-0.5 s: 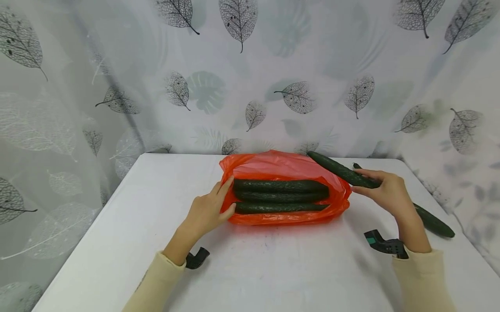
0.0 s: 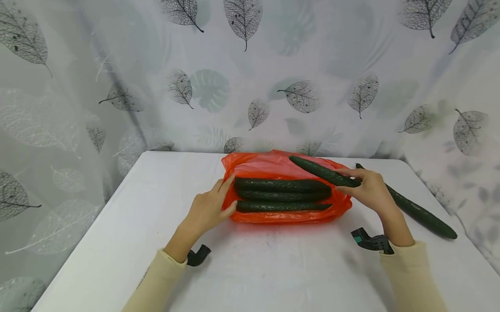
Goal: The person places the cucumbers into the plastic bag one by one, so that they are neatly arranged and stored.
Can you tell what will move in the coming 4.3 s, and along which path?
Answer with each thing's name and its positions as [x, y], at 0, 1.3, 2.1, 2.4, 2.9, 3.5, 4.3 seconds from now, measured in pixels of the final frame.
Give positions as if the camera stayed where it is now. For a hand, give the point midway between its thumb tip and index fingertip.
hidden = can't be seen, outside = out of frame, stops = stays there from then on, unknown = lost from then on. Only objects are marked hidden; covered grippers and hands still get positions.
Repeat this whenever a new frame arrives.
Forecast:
dark green cucumber: [338, 179] [300, 186] [283, 194] stops
right hand: [339, 181] [296, 187] [279, 194] [274, 195] [276, 196] [281, 197] [288, 200]

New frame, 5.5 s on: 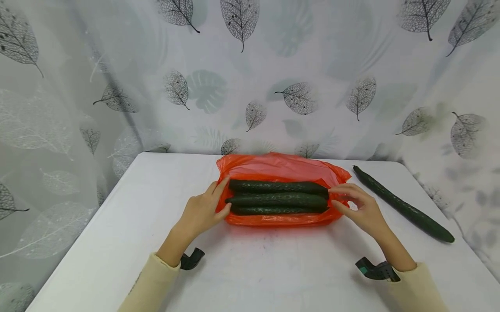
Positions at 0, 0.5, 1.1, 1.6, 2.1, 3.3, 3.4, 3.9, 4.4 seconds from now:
right hand: [334, 198] [360, 192] [375, 195] [407, 197] [407, 204] [401, 201] [401, 201] [405, 197] [404, 195]

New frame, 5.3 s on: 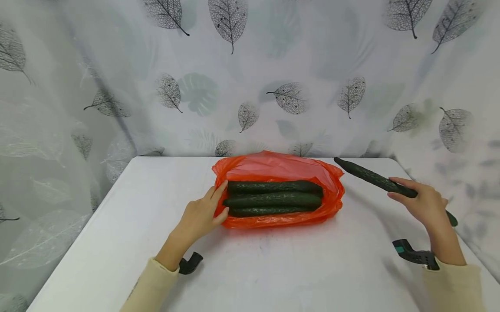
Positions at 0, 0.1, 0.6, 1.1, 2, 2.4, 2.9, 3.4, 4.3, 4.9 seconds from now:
long slender dark green cucumber: [395, 187] [395, 185] [385, 182] [365, 180] [326, 180] [310, 182] [293, 182] [279, 181] [275, 174] [274, 177]
left hand: [229, 196] [230, 195] [229, 194] [229, 194] [228, 194] [227, 193] [227, 193] [226, 193] [226, 189] [224, 187]
right hand: [393, 184] [393, 182] [385, 179] [366, 180] [327, 182] [313, 183] [296, 183] [283, 181] [278, 174] [278, 175]

